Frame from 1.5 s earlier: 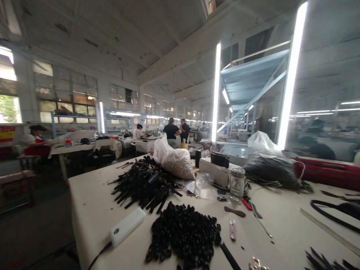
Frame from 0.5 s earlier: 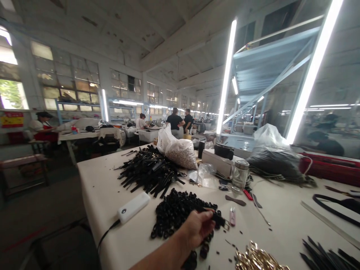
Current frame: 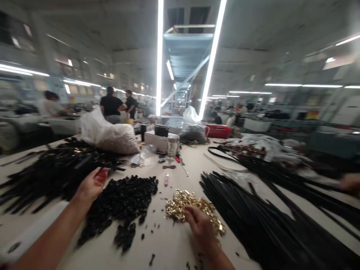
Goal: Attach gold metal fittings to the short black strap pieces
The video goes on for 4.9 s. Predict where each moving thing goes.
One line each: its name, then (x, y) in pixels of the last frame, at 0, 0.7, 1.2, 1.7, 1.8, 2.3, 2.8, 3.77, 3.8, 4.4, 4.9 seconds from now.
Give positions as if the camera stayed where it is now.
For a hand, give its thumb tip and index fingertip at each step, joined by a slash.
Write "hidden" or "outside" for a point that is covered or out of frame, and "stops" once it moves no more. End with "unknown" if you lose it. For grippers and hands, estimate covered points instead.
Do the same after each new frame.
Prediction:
short black strap piece: hidden hidden hidden hidden hidden (182, 220) (184, 222) (196, 211) (196, 211) (187, 217) (187, 221)
left hand: (104, 171)/(105, 169) (181, 220)/(181, 208) unknown
right hand: (189, 213)/(185, 210) (197, 208)/(192, 206) unknown

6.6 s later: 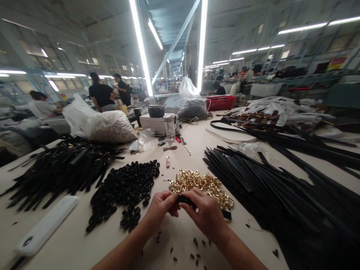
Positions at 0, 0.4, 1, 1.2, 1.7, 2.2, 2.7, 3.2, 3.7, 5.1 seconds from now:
short black strap piece: (190, 202) (191, 205) (194, 206) (194, 205) (195, 200) (194, 203) (191, 202) (190, 202) (190, 201) (206, 181)
left hand: (178, 193)/(178, 205) (179, 192)/(179, 205) (149, 189)/(150, 191) (148, 189)/(149, 192) (175, 192)/(172, 192) (178, 195)/(176, 191) (178, 194)/(174, 191) (177, 194)/(173, 191) (177, 195)/(177, 192) (175, 193)/(175, 191)
right hand: (184, 203)/(181, 196) (184, 201)/(184, 204) (186, 201)/(187, 205) (185, 201)/(188, 204) (187, 197)/(187, 200) (185, 199)/(187, 202) (185, 199)/(187, 204) (184, 199)/(185, 203) (184, 200)/(187, 204) (204, 182)/(203, 182)

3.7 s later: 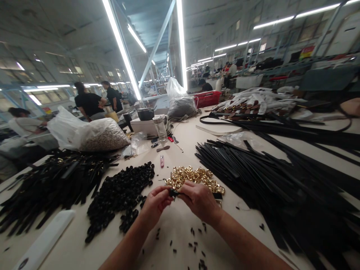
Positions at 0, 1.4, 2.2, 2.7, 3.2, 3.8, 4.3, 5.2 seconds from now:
short black strap piece: (183, 194) (196, 174) (200, 172) (199, 172) (196, 177) (191, 188) (189, 190) (187, 191)
gold metal fitting: hidden hidden hidden hidden (172, 190) (171, 183) (175, 185) (179, 190)
left hand: (170, 191)/(170, 189) (168, 189)/(169, 188) (174, 188)/(173, 187) (182, 188)/(180, 190) (172, 183)/(172, 185) (172, 183)/(169, 182) (173, 183)/(174, 186) (178, 190)/(175, 187)
right hand: (177, 194)/(180, 197) (195, 175)/(194, 176) (199, 172)/(198, 176) (199, 172)/(198, 176) (194, 177)/(192, 180) (185, 187)/(183, 187) (183, 188)/(179, 186) (181, 194)/(182, 197)

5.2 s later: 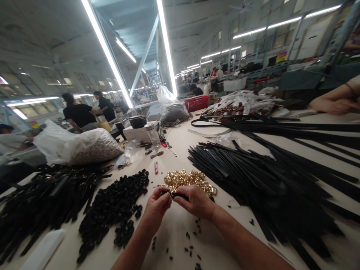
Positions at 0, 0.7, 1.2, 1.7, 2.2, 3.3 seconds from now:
short black strap piece: (180, 195) (179, 197) (174, 194) (172, 195) (172, 197) (177, 203)
left hand: (171, 194)/(168, 192) (174, 197)/(174, 196) (166, 191)/(165, 189) (172, 196)/(169, 193) (169, 197)/(169, 195) (176, 203)/(176, 198)
right hand: (174, 198)/(175, 201) (175, 200)/(181, 205) (180, 196)/(181, 202) (180, 197)/(181, 202) (180, 198)/(178, 202) (176, 198)/(182, 205)

